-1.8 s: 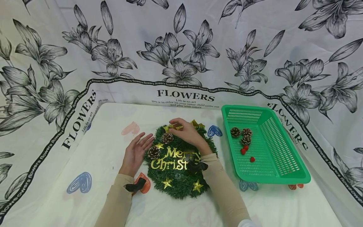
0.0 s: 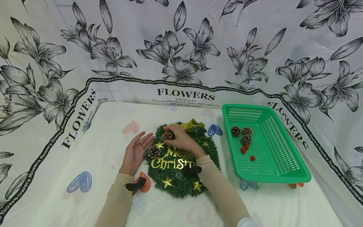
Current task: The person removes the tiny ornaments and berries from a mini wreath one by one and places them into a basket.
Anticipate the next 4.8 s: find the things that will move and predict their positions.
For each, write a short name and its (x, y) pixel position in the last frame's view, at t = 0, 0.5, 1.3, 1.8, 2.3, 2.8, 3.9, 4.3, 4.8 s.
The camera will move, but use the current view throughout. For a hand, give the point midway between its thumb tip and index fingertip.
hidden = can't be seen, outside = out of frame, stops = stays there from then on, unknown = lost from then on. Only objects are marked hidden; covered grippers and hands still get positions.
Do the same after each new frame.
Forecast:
brown pine cone with white tips: (168, 136) (168, 135) (169, 132) (173, 130) (179, 129) (185, 128) (203, 125) (210, 122) (225, 120)
right hand: (159, 135) (159, 136) (160, 133) (164, 131) (169, 130) (175, 129) (193, 125) (202, 122) (217, 119)

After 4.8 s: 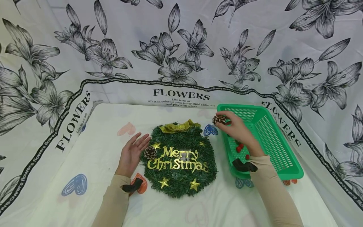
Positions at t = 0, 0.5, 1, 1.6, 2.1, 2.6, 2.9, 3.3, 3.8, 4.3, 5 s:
brown pine cone with white tips: (220, 120) (230, 120) (237, 123) (231, 141) stops
brown pine cone with white tips: (150, 153) (150, 153) (150, 153) (150, 153) (150, 153) (150, 153) (150, 153) (150, 153) (151, 150) (151, 150) (157, 144)
right hand: (212, 119) (223, 118) (230, 120) (230, 120) (205, 118) (166, 123) (149, 132) (141, 143) (140, 151) (139, 153) (146, 146)

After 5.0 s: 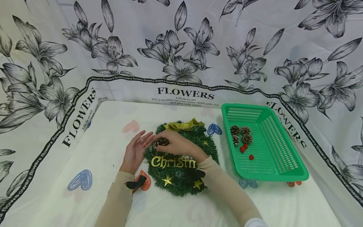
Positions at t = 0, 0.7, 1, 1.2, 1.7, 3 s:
brown pine cone with white tips: (162, 143) (172, 135) (176, 133) (180, 132) (189, 128) (230, 127)
right hand: (150, 144) (161, 137) (165, 135) (169, 134) (178, 129) (220, 126)

